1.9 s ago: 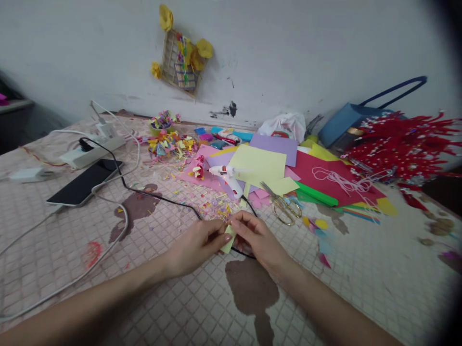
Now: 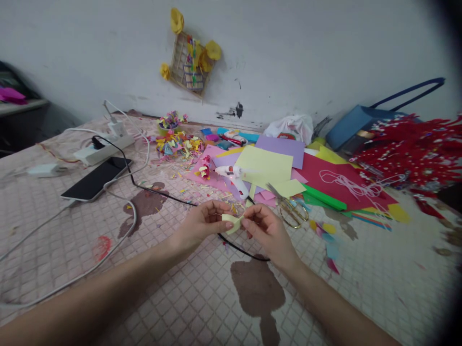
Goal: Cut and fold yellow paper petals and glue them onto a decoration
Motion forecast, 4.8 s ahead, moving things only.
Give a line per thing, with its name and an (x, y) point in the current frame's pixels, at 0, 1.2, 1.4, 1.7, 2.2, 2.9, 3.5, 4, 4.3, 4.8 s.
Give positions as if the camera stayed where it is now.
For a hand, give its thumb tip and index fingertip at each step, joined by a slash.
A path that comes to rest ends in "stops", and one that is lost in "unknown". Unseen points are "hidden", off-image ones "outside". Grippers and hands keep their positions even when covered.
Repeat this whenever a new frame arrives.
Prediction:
left hand: (234, 225)/(229, 210) (230, 217)/(230, 210) (229, 216)/(229, 210) (229, 215)/(229, 212) (229, 216)/(228, 211) (232, 223)/(232, 213) (233, 223)/(230, 212) (232, 221)/(230, 214) (230, 217)/(227, 219) (231, 221)/(229, 221)
right hand: (244, 220)/(246, 219) (243, 224)/(242, 220) (241, 227)/(239, 219) (239, 229)/(236, 220) (239, 228)/(236, 221) (244, 223)/(242, 215) (243, 225)/(238, 217) (246, 224)/(237, 220) (246, 225)/(236, 223) (243, 230)/(233, 230)

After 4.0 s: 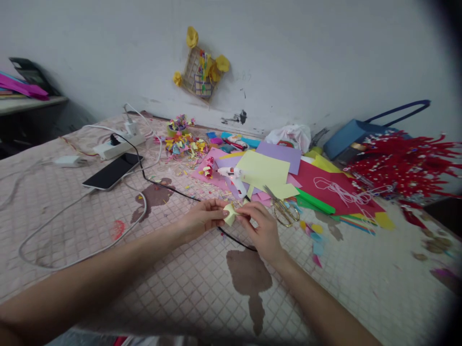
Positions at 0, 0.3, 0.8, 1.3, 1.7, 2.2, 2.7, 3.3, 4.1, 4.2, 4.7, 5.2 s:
small pale yellow paper piece: (230, 214) (228, 217) (228, 221) (227, 223) (225, 226) (228, 229) (229, 228) (230, 228) stops
left hand: (230, 213)/(229, 208) (229, 210)/(227, 211) (229, 213)/(227, 214) (231, 216)/(233, 215) (233, 221)/(233, 213) (233, 220)/(236, 217) (233, 222)/(235, 215) (234, 222)/(232, 219) (230, 219)/(232, 221) (229, 219)/(231, 220) (235, 221)/(230, 226) (235, 222)/(228, 227)
right hand: (242, 216)/(235, 212) (242, 217)/(234, 215) (239, 221)/(231, 221) (237, 223)/(230, 221) (235, 225)/(228, 221) (237, 222)/(234, 225) (237, 221)/(236, 224) stops

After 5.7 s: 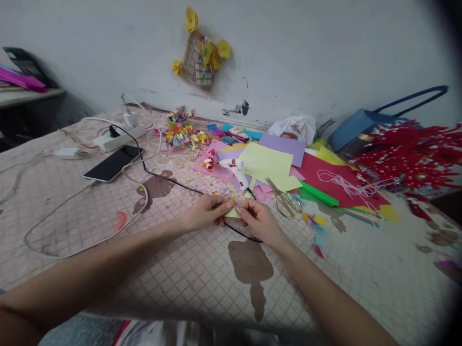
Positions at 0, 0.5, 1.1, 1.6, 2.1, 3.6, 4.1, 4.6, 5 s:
left hand: (236, 208)/(229, 219) (235, 212)/(227, 219) (236, 210)/(227, 214) (237, 212)/(228, 216) (236, 209)/(229, 211) (235, 207)/(231, 209) (236, 212)/(229, 214) (237, 212)/(230, 217) (238, 214)/(230, 220)
right hand: (237, 209)/(240, 216) (237, 209)/(239, 217) (236, 208)/(238, 216) (235, 208)/(237, 214) (234, 209)/(240, 214) (238, 208)/(238, 207) (236, 207)/(237, 213) stops

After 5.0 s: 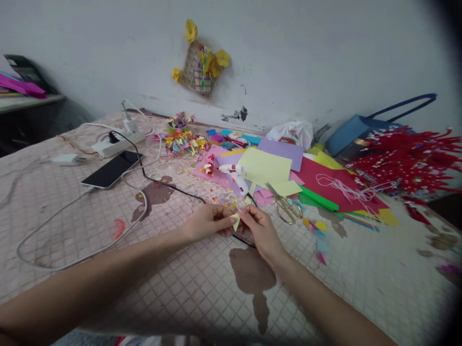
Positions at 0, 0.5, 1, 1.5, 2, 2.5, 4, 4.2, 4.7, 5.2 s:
left hand: (239, 221)/(231, 227) (239, 222)/(231, 225) (238, 218)/(232, 222) (235, 216)/(233, 221) (233, 215)/(233, 220) (231, 212)/(234, 219) (236, 221)/(234, 212) (236, 219)/(231, 217) (237, 216)/(232, 223) (237, 217)/(230, 223)
right hand: (240, 211)/(239, 221) (239, 212)/(240, 219) (239, 214)/(239, 215) (241, 220)/(234, 219) (241, 222)/(231, 222) (241, 225)/(229, 223) (241, 217)/(236, 218) (242, 215)/(238, 220) (239, 217)/(240, 223) (241, 213)/(239, 222)

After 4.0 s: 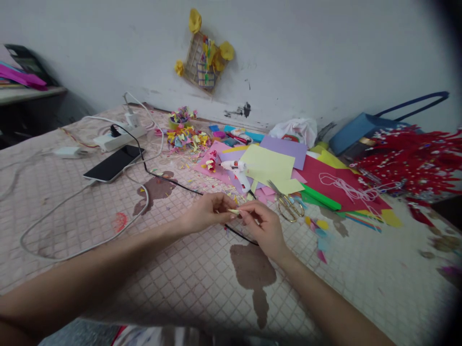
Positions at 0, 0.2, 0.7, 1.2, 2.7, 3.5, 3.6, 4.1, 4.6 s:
small pale yellow paper piece: (234, 211) (235, 211) (236, 217) (238, 214) (234, 205) (239, 214) (237, 215) (236, 216) (226, 189)
gold-handled scissors: (285, 202) (285, 202) (285, 202) (285, 202) (283, 199) (251, 210) (252, 209) (256, 208) (243, 212)
left hand: (238, 217)/(236, 208) (238, 215)/(233, 213) (239, 212)/(233, 219) (239, 213)/(232, 219) (234, 203)/(227, 209) (240, 213)/(232, 220) (241, 215)/(232, 221) (241, 216)/(233, 218) (227, 189)/(221, 193)
right hand: (243, 213)/(238, 215) (244, 211)/(240, 216) (241, 213)/(242, 220) (242, 210)/(240, 218) (283, 203)/(293, 206) (237, 217)/(237, 217) (238, 216)/(238, 218) (241, 214)/(243, 220) (237, 217)/(241, 229)

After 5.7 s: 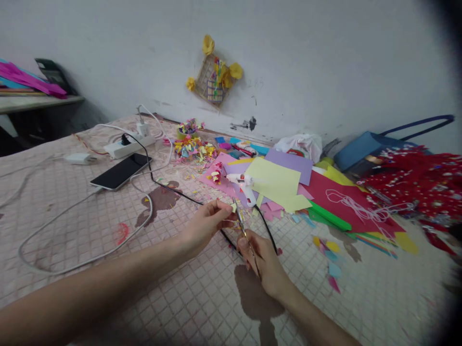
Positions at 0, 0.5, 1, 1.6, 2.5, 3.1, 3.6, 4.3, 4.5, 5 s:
gold-handled scissors: (245, 235) (246, 235) (247, 235) (248, 235) (249, 235) (251, 235) (251, 236) (252, 234) (252, 235) (257, 232)
right hand: (238, 238)/(243, 253) (237, 237)/(242, 253) (238, 237)/(246, 254) (240, 239)/(246, 254) (242, 241)/(250, 254) (244, 238)/(253, 256) (244, 241)/(255, 258) (252, 236)/(250, 256) (251, 236)/(250, 255) (251, 240)/(262, 251)

